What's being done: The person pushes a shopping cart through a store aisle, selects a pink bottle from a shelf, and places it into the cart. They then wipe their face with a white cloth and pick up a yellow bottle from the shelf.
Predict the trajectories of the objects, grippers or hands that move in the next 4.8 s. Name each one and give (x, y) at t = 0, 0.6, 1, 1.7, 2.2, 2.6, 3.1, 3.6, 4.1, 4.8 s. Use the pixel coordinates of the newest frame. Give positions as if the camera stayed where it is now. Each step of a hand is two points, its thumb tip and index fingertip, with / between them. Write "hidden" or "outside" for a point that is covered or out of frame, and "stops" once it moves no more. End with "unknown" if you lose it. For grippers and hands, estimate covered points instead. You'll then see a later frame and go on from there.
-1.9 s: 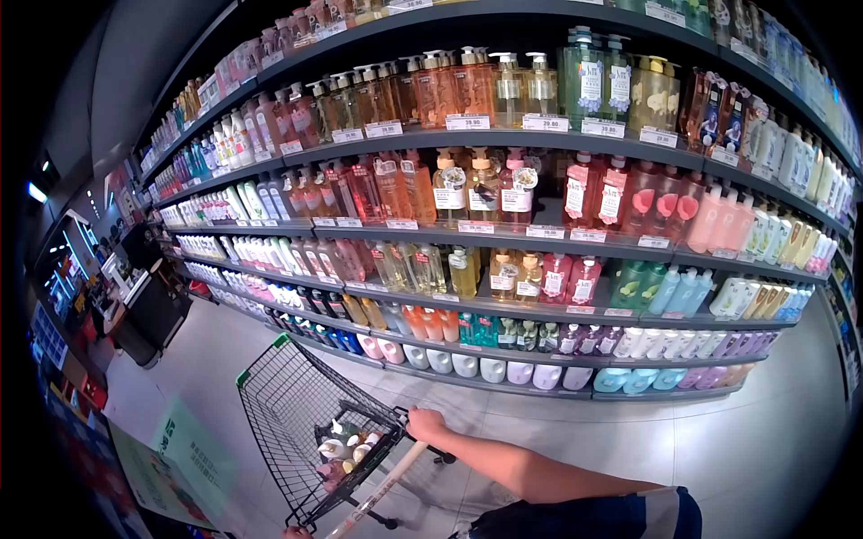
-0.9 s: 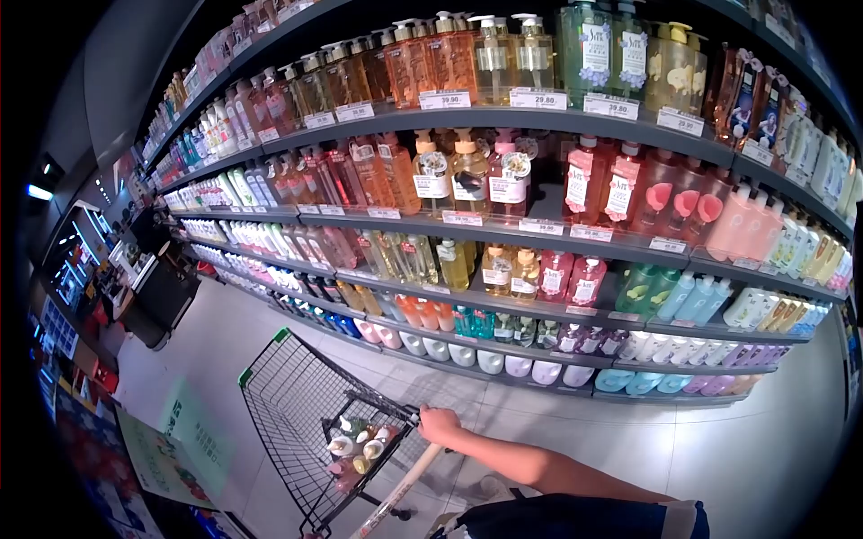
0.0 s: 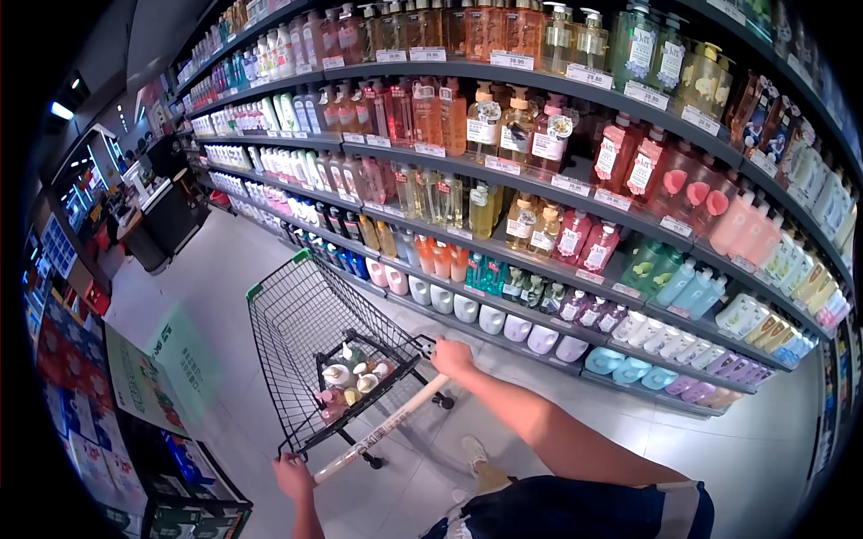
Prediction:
black wire shopping cart with green trim: (337, 357) (342, 375) (349, 374) (363, 367) (375, 358) (389, 355) (405, 354) (424, 376) (448, 421) (507, 453)
left hand: (296, 461)/(295, 461) (294, 475)/(293, 474) (297, 477)/(297, 478) (324, 473)/(312, 472) (339, 468)/(330, 470) (350, 466)/(338, 469) (362, 467)/(354, 472) (378, 483)/(367, 487) (384, 523)/(381, 524) outside
right hand: (436, 354)/(442, 347) (444, 380)/(452, 370) (449, 380)/(456, 368) (461, 362)/(466, 353) (474, 347)/(476, 342) (481, 341)/(483, 337) (491, 337)/(493, 332) (510, 355)/(511, 349) (544, 396)/(547, 388) (589, 413)/(589, 404)

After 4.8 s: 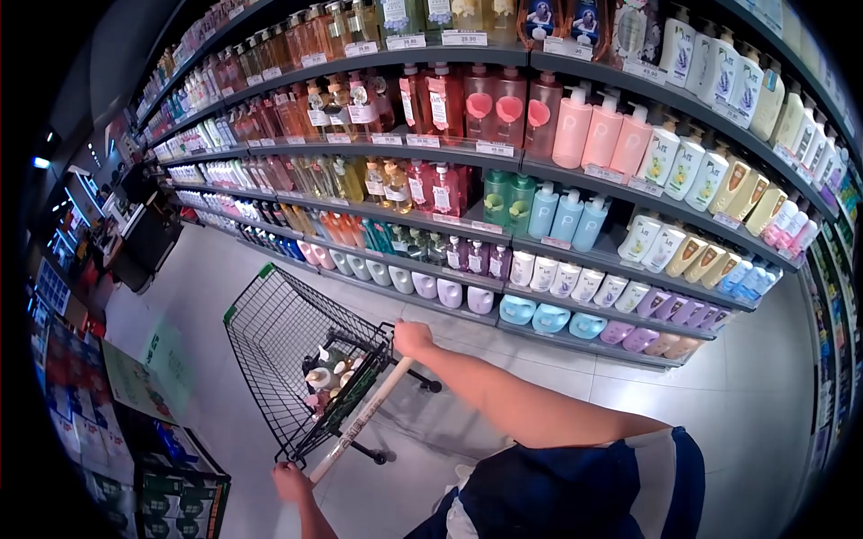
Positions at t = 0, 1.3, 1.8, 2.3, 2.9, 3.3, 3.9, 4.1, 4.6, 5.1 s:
black wire shopping cart with green trim: (313, 361) (375, 375) (376, 376) (373, 373) (378, 372) (386, 377) (402, 378) (404, 379) (409, 380) (415, 380)
left hand: (288, 466)/(288, 467) (358, 489)/(355, 491) (358, 487)/(355, 489) (351, 487)/(349, 489) (357, 488)/(355, 489) (368, 489)/(364, 491) (385, 489)/(381, 490) (386, 489)/(382, 490) (389, 490)/(385, 491) (396, 490)/(391, 490)
right hand: (398, 336)/(402, 328) (454, 334)/(454, 329) (454, 334)/(454, 328) (453, 335)/(455, 330) (459, 331)/(459, 326) (465, 332)/(465, 327) (482, 329)/(482, 327) (484, 331)/(484, 329) (488, 333)/(490, 330) (492, 330)/(494, 328)

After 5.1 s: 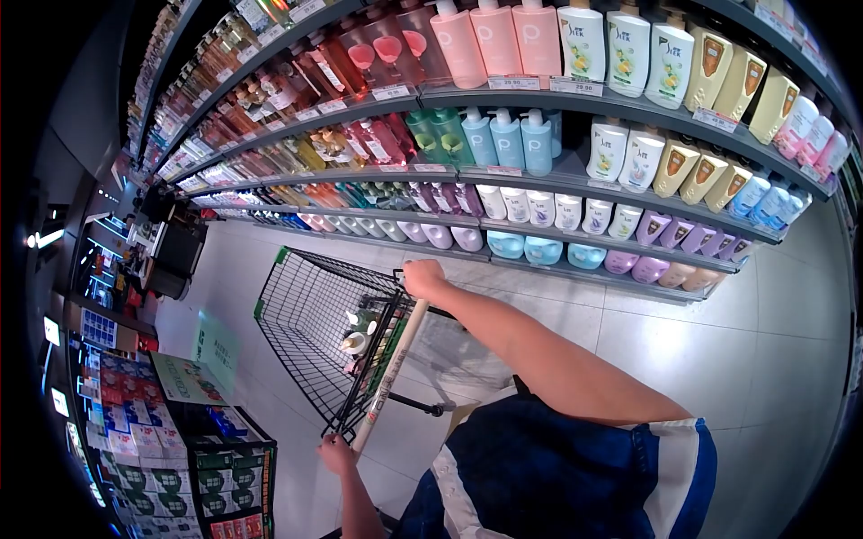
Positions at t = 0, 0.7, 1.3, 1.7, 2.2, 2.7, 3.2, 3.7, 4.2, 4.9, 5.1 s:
black wire shopping cart with green trim: (336, 337) (339, 333) (341, 328) (339, 328) (330, 326) (312, 318) (302, 314) (297, 301) (284, 275) (286, 277) (289, 282)
left hand: (337, 438)/(337, 437) (343, 437)/(343, 437) (349, 434)/(347, 432) (349, 434)/(346, 431) (341, 429)/(337, 426) (327, 421)/(323, 417) (314, 414)/(310, 409) (308, 407)/(304, 405) (312, 406)/(300, 405) (318, 412)/(307, 414) (323, 415)/(311, 416)
right hand: (408, 281)/(413, 278) (414, 279)/(421, 274) (420, 268)/(425, 266) (421, 268)/(426, 265) (415, 265)/(419, 262) (406, 265)/(410, 257) (398, 267)/(405, 262) (418, 183)/(419, 168) outside (514, 7)/outside (508, 15)/(525, 3)

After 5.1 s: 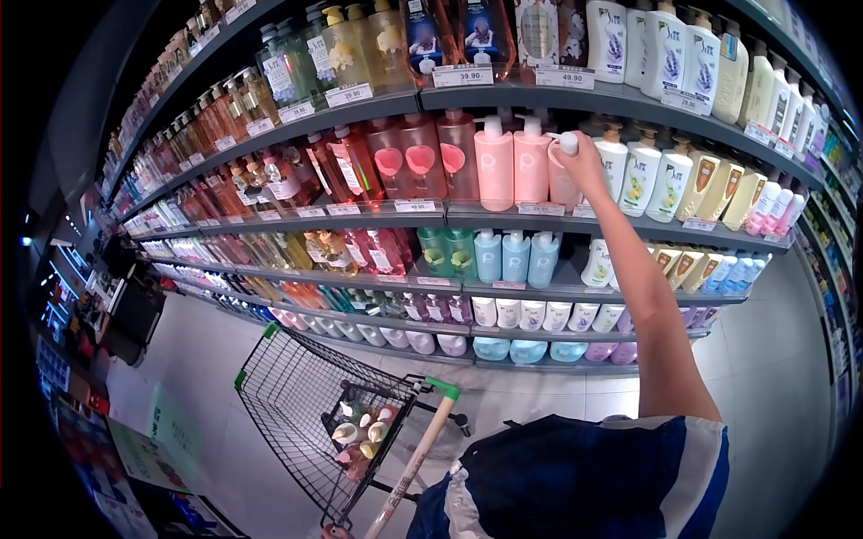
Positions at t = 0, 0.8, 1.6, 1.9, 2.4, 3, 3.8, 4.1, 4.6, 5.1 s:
black wire shopping cart with green trim: (332, 418) (326, 434) (289, 466) (285, 446) (296, 429) (308, 430) (315, 454) (326, 457) (361, 465) (397, 475)
pink bottle with white pump: (565, 172) (540, 241) (294, 446) (278, 417) (298, 409) (324, 427) (341, 448) stops
left hand: (347, 532)/(332, 533) (337, 533)/(327, 529) (330, 537)/(320, 532) (321, 533)/(302, 527) (322, 535)/(305, 531) (317, 536)/(302, 532) outside/(289, 533) outside outside outside
right hand: (557, 149)/(570, 136) (584, 170)/(574, 171) (268, 413)/(268, 390) (267, 405)/(264, 390) (292, 408)/(289, 396) (325, 428)/(314, 419) (409, 450)/(401, 429) (421, 444)/(410, 429) (447, 439)/(442, 431) (471, 420)/(466, 405)

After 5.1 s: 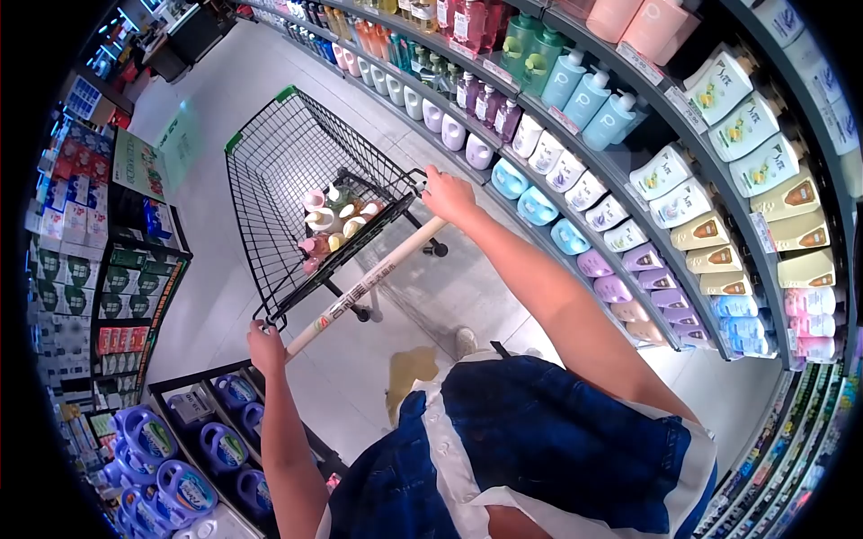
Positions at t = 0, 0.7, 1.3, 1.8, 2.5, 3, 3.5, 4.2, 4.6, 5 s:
black wire shopping cart with green trim: (320, 202) (336, 250) (362, 308) (374, 324) (360, 287) (359, 229) (356, 202) (300, 160) (267, 156) (262, 142)
left hand: (270, 329)/(262, 325) (288, 363)/(278, 354) (310, 407)/(300, 399) (316, 418)/(308, 410) (312, 398)/(303, 390) (303, 358)/(295, 351) (299, 330)/(291, 325) (262, 279)/(258, 278) (244, 252)/(240, 254) (235, 236)/(232, 235)
right hand: (427, 194)/(434, 177) (458, 234)/(466, 217) (496, 291)/(504, 283) (512, 313)/(516, 301) (498, 268)/(502, 259) (476, 213)/(482, 207) (472, 179)/(476, 177) (439, 151)/(445, 147) (416, 132)/(423, 131) (402, 125)/(408, 122)

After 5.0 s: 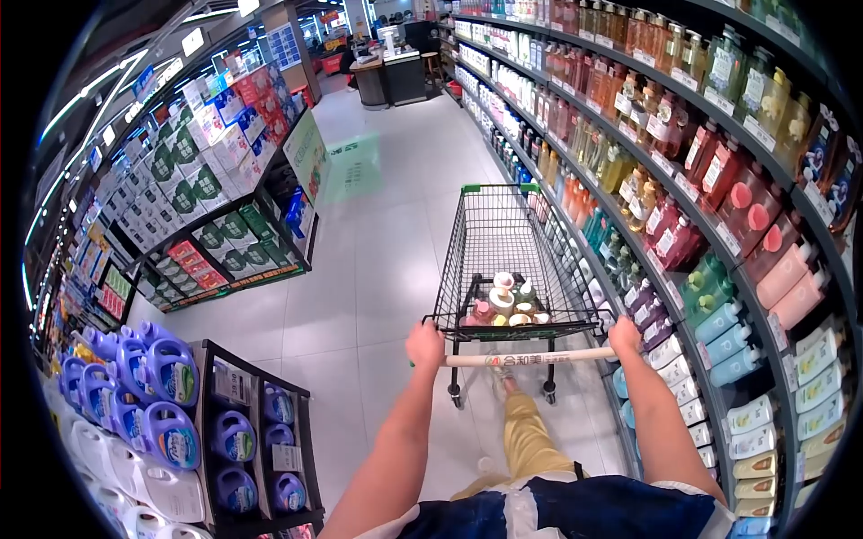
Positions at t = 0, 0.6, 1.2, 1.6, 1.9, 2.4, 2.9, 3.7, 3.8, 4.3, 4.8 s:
black wire shopping cart with green trim: (507, 274) (526, 241) (530, 219) (509, 195) (489, 177) (479, 166) (474, 152) (473, 129) (471, 127) (457, 117) (450, 105)
left hand: (436, 332)/(433, 328) (448, 297)/(442, 289) (453, 269)/(443, 254) (439, 236)/(430, 227) (427, 215)/(420, 207) (418, 197)/(411, 190) (414, 182)/(408, 174) (412, 155)/(406, 150) (412, 152)/(406, 148) (403, 138)/(398, 135) (403, 126)/(398, 123)
right hand: (616, 327)/(619, 325) (611, 284)/(615, 286) (605, 249)/(607, 248) (582, 226)/(585, 225) (565, 208)/(569, 209) (546, 193)/(551, 194) (535, 177)/(538, 178) (515, 145)/(518, 144) (513, 144)/(516, 144) (494, 133)/(499, 132) (489, 117)/(489, 118)

